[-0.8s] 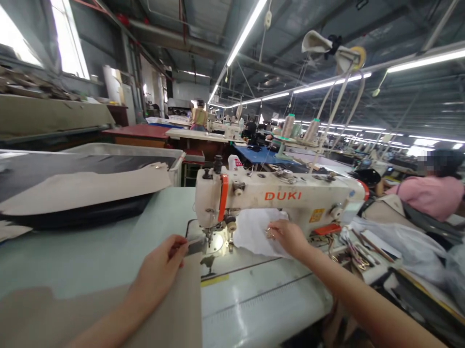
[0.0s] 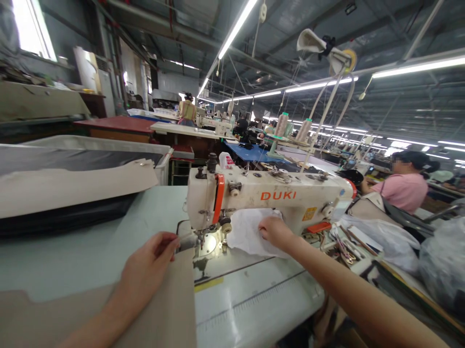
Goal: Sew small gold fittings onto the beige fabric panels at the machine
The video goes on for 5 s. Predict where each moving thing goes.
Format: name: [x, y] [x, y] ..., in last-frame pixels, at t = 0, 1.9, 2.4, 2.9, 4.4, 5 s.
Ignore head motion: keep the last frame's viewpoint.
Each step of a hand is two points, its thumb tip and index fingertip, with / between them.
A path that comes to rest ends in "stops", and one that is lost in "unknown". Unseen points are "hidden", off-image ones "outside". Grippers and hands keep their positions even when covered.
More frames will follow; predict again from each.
beige fabric panel: [109, 317] hidden hidden hidden [159, 301] outside
small beige fabric strip: [180, 238] [203, 266] [203, 262] [200, 260] [192, 264] [194, 264]
small gold ring fitting: [260, 229] [206, 264] [205, 260] [204, 262] [195, 261] [198, 263]
right hand: [261, 232]/[262, 235] [209, 266]/[203, 261] [208, 268]/[199, 262] [200, 265]/[203, 261] [190, 269]/[196, 269] [201, 262]/[200, 268]

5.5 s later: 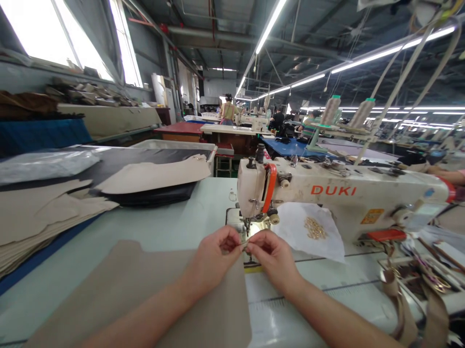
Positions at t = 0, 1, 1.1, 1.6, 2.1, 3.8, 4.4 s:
beige fabric panel: [153, 290] [153, 290] [153, 290] [153, 290] [133, 327] [146, 314] [161, 295]
small beige fabric strip: [243, 246] [243, 247] [243, 248] [239, 260] [232, 258] [238, 265] [241, 260]
small gold ring fitting: [246, 245] [246, 247] [246, 248] [244, 260] [227, 259] hidden hidden
left hand: [243, 247]/[238, 248] [242, 249]/[243, 255] [242, 250]/[243, 256] [235, 260]/[235, 265] [221, 271]/[230, 248] [235, 258]/[235, 269] [239, 255]/[240, 263]
right hand: [248, 247]/[250, 247] [248, 250]/[245, 253] [249, 251]/[246, 256] [246, 260]/[246, 268] [240, 262]/[240, 266] [242, 292]/[236, 292] [244, 289]/[238, 288]

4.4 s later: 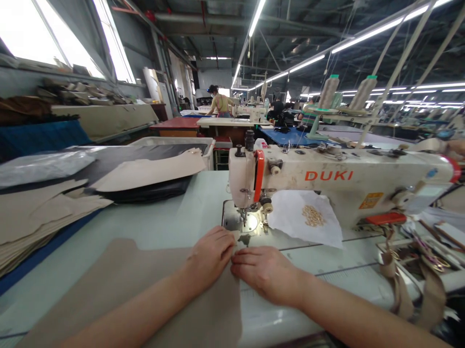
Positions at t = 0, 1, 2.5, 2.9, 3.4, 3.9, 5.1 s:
beige fabric panel: [145, 288] [145, 288] [177, 246] [181, 239] [179, 245] [170, 259] [180, 246]
left hand: [234, 245]/[235, 253] [233, 245]/[236, 253] [243, 222]/[246, 228] stops
right hand: [239, 277]/[234, 276] [239, 267]/[234, 265] [247, 238]/[245, 238] [248, 235]/[245, 236] [247, 237]/[244, 236] [247, 245]/[245, 246] [247, 243]/[244, 243]

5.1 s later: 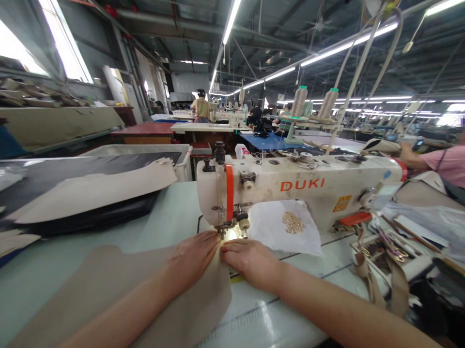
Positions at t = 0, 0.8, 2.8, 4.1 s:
beige fabric panel: [134, 292] [105, 325] [92, 196] [92, 196]
left hand: [218, 245]/[224, 245] [209, 260]/[218, 254] outside [185, 322]/[189, 344]
right hand: [225, 267]/[222, 267] [218, 282]/[215, 284] [218, 294]/[207, 292] [214, 324]/[196, 311]

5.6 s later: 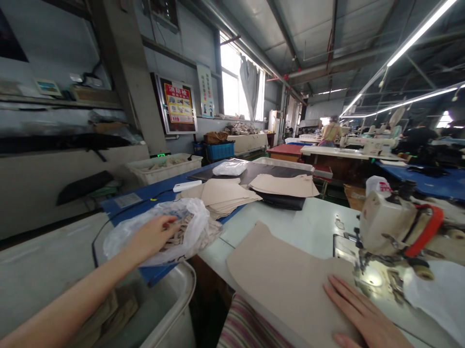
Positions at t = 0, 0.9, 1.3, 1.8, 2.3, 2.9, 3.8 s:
beige fabric panel: [289, 287] [286, 283] [289, 249] stops
small beige fabric strip: hidden [215, 232] [330, 269] [359, 274] [378, 283] [376, 276] [367, 270]
left hand: [173, 224]/[176, 222] [216, 227]/[212, 223] [330, 261]/[322, 260] [357, 272]/[351, 278] [379, 282]/[367, 295] [376, 273]/[375, 287] [370, 273]/[367, 278]
right hand: [339, 335]/[324, 289] [339, 333]/[325, 287] [333, 282]/[330, 273] [363, 276]/[364, 281] [394, 291]/[384, 285] outside [379, 278]/[377, 276]

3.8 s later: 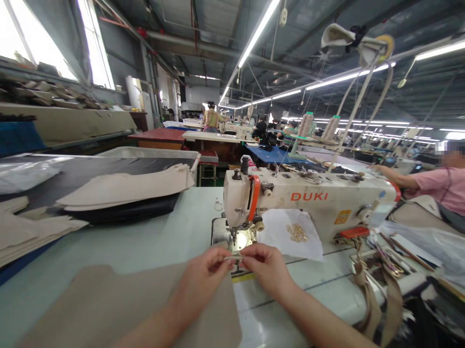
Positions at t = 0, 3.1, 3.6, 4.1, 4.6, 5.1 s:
small beige fabric strip: [232, 257] [237, 269] [236, 255] [233, 256] [224, 257] [224, 265]
small gold ring fitting: [241, 256] [235, 256] [240, 250] [238, 255] [229, 255] [228, 264]
right hand: [240, 258]/[240, 255] [234, 263]/[237, 259] [241, 256]/[239, 252] [237, 257]/[239, 256] [229, 254]/[234, 254] [228, 262]/[234, 261]

